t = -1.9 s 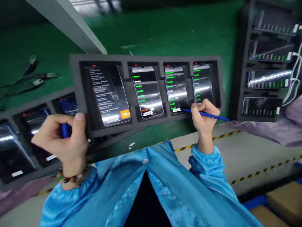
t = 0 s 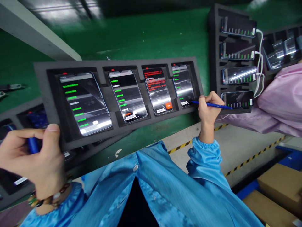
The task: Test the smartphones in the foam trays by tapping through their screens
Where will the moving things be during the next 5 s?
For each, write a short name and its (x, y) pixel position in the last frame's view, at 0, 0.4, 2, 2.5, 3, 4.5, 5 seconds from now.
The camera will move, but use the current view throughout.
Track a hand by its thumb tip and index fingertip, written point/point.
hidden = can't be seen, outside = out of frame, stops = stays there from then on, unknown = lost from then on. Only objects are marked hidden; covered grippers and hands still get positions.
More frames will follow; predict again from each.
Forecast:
black foam tray of four phones: hidden (137, 98) (182, 74) (186, 73) stops
blue marker pen: (212, 105) (225, 105) (187, 139) (178, 106) (184, 100) hidden hidden
blue pen cap: hidden (32, 143) hidden hidden outside (36, 73) (64, 58)
right hand: (201, 95)/(208, 106) (225, 91)/(215, 99) (186, 139)/(197, 131) (165, 106)/(173, 100) (162, 106)/(175, 97) unknown

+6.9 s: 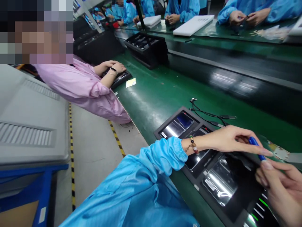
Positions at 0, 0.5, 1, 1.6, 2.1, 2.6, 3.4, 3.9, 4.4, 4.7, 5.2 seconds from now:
black foam tray of four phones: (210, 163) (210, 163) (210, 160) (221, 168) (221, 168) (221, 168) (221, 168) (221, 168) (223, 168) (226, 168) (226, 167)
blue pen cap: (253, 143) outside outside stops
left hand: (268, 160)/(264, 154) (243, 126)/(242, 123) (173, 126)/(172, 117) (186, 139)/(187, 125) (186, 137)/(187, 126) (181, 135)/(179, 124) (178, 138)/(184, 133) (182, 133)/(189, 124) (177, 133)/(175, 119) (177, 131)/(178, 122) (185, 144)/(187, 140)

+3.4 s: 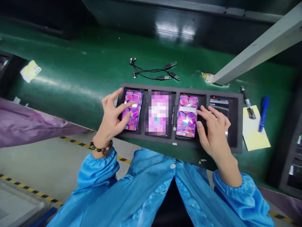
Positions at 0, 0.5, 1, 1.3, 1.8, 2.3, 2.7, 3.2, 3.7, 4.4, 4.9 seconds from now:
left hand: (131, 113)/(135, 105) (131, 105)/(134, 93) (127, 109)/(120, 95) (126, 107)/(123, 96) (140, 115)/(141, 110) (127, 111)/(127, 105) (144, 119)/(145, 111) (141, 116)/(144, 108) (129, 111)/(128, 101) (153, 124)/(155, 116) (141, 116)/(144, 111)
right hand: (198, 124)/(196, 113) (203, 122)/(199, 110) (241, 120)/(245, 107) (237, 122)/(244, 106) (225, 124)/(214, 118) (236, 125)/(227, 116) (219, 127)/(211, 118) (237, 127)/(227, 117) (211, 127)/(206, 115) (236, 126)/(227, 117) (237, 130)/(221, 128)

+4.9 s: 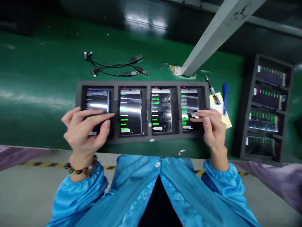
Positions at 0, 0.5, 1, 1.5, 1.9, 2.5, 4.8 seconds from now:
left hand: (108, 122)/(109, 115) (87, 112)/(77, 99) (93, 114)/(80, 100) (98, 119)/(100, 111) (86, 114)/(78, 102) (76, 116)/(88, 107) (87, 104)/(76, 95)
right hand: (204, 118)/(192, 119) (204, 119)/(192, 117) (209, 125)/(192, 122) (172, 123)/(162, 120) (174, 126)/(164, 122) (136, 125)/(129, 117) (215, 113)/(209, 100)

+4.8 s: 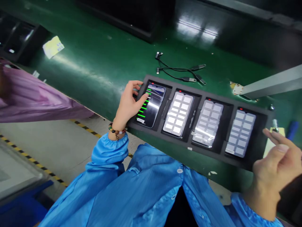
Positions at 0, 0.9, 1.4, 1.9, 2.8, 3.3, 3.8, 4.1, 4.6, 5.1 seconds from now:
left hand: (149, 95)/(142, 84) (151, 103)/(155, 94) (141, 126)/(146, 120) (144, 130)/(146, 126) (142, 130)/(146, 126) (151, 134)/(156, 129) (151, 125)/(162, 120) (154, 114)/(165, 107) (158, 99)/(169, 92) (149, 94)/(156, 88)
right hand: (283, 151)/(271, 133) (185, 115)/(177, 105) (178, 140)/(169, 129) (181, 144)/(171, 135) (182, 142)/(173, 133) (188, 145)/(180, 136) (197, 135)/(191, 124) (200, 125)/(195, 112) (201, 113)/(197, 100) (186, 107)/(181, 93)

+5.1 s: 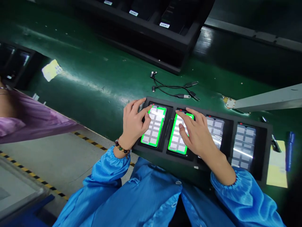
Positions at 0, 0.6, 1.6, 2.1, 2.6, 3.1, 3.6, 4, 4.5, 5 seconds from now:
left hand: (146, 114)/(152, 107) (148, 119)/(152, 110) (146, 148)/(153, 145) (152, 147)/(157, 140) (143, 141)/(149, 137) (148, 141)/(155, 133) (144, 140)/(151, 129) (143, 134)/(148, 125) (149, 127)/(150, 116) (154, 125)/(158, 115)
right hand: (182, 126)/(177, 112) (197, 133)/(193, 119) (186, 161)/(176, 154) (186, 156)/(177, 146) (183, 155)/(173, 144) (187, 147)/(179, 136) (190, 142)/(180, 131) (189, 138)/(181, 127) (182, 135)/(174, 122) (189, 134)/(183, 122)

